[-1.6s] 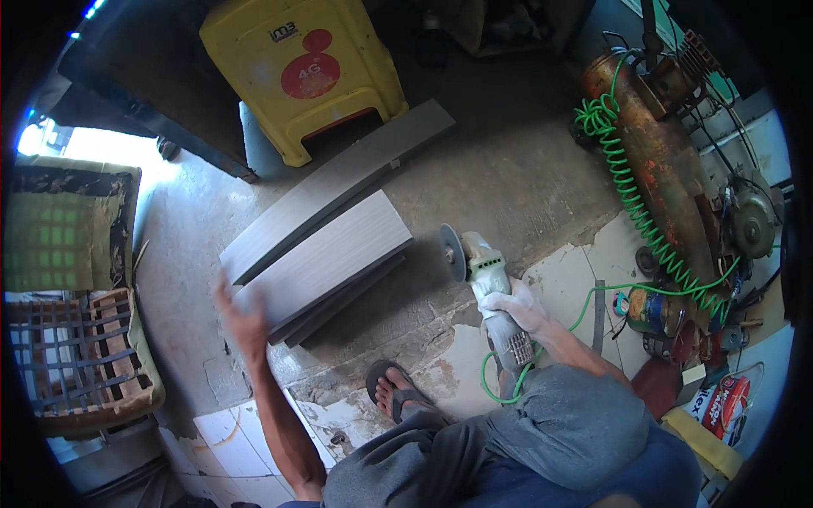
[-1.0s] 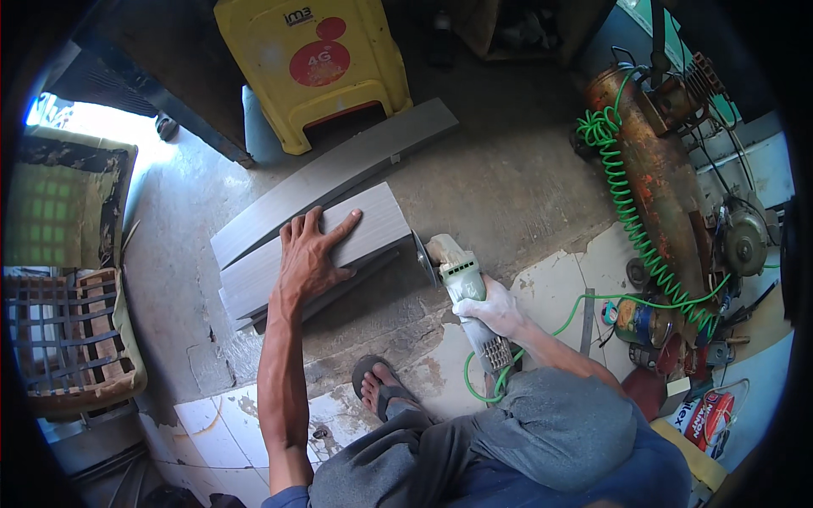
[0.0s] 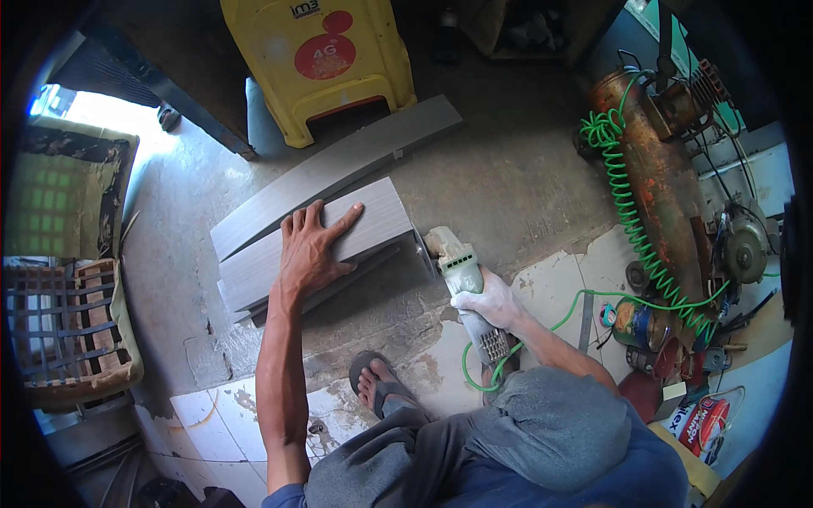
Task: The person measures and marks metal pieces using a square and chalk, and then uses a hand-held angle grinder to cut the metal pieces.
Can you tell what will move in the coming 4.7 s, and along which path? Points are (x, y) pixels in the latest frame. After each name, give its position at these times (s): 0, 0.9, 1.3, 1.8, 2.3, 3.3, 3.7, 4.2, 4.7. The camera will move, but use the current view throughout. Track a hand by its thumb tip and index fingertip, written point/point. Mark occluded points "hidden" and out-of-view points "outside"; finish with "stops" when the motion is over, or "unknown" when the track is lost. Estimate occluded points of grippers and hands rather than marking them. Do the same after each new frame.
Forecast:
short rectangular metal tube: (315, 244) (304, 239) (310, 256) (314, 260) (312, 260) (296, 254) (307, 252) stops
left hand: (347, 268)/(359, 203) (352, 262)/(353, 217) (354, 256)/(357, 233) (336, 258)/(364, 235) (339, 257)/(363, 236) (304, 269)/(306, 224) (329, 277)/(319, 224) (333, 280)/(329, 224) (335, 281)/(330, 223)
right hand: (453, 297)/(460, 275) (455, 291)/(455, 275) (451, 299)/(455, 277) (455, 303)/(461, 272) (453, 305)/(460, 275) (449, 301)/(452, 295) (452, 300)/(457, 285) (448, 304)/(454, 281) (450, 299)/(455, 273)

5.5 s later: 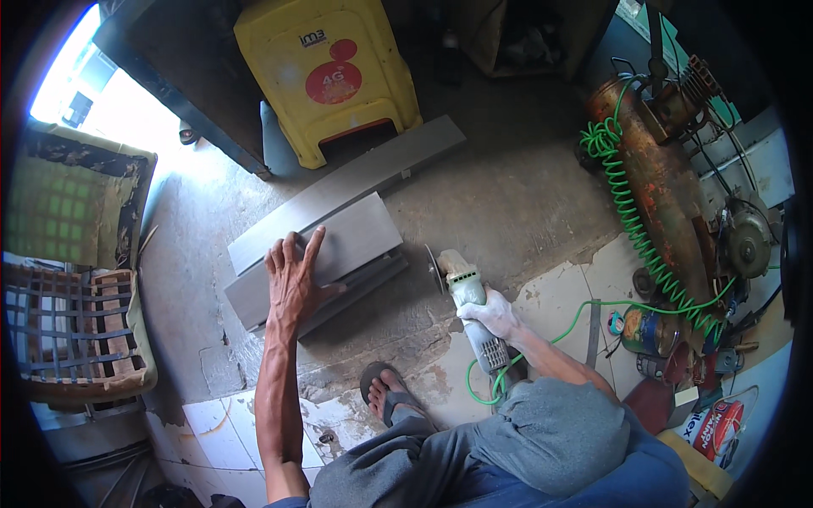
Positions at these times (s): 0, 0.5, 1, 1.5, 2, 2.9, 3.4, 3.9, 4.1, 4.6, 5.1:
angle grinder: (471, 304) (474, 299) (471, 296) (478, 298) (489, 309) (484, 301) (477, 301) (472, 290) (471, 284) (465, 279) (465, 279)
short rectangular metal tube: (315, 260) (317, 256) (291, 239) (289, 215) (295, 216) (299, 244) stops
short rectangular metal tube: (354, 293) (354, 293) (354, 293) (354, 293) (354, 293) (349, 287) (336, 278) (351, 297) (353, 299) stops
left hand: (333, 282)/(321, 228) (331, 282)/(306, 221) (310, 253)/(286, 215) (313, 224)/(293, 189) (309, 234)/(302, 181) (362, 299)/(371, 245) (355, 287)/(375, 247) (378, 312)/(390, 269) (379, 315)/(394, 273) stops
right hand: (460, 307)/(463, 303) (463, 304)/(466, 298) (460, 301)/(463, 296) (467, 304)/(470, 292) (479, 315)/(483, 301) (474, 303)/(472, 294) (467, 305)/(469, 295) (461, 295)/(464, 290) (460, 289)/(463, 286) stops

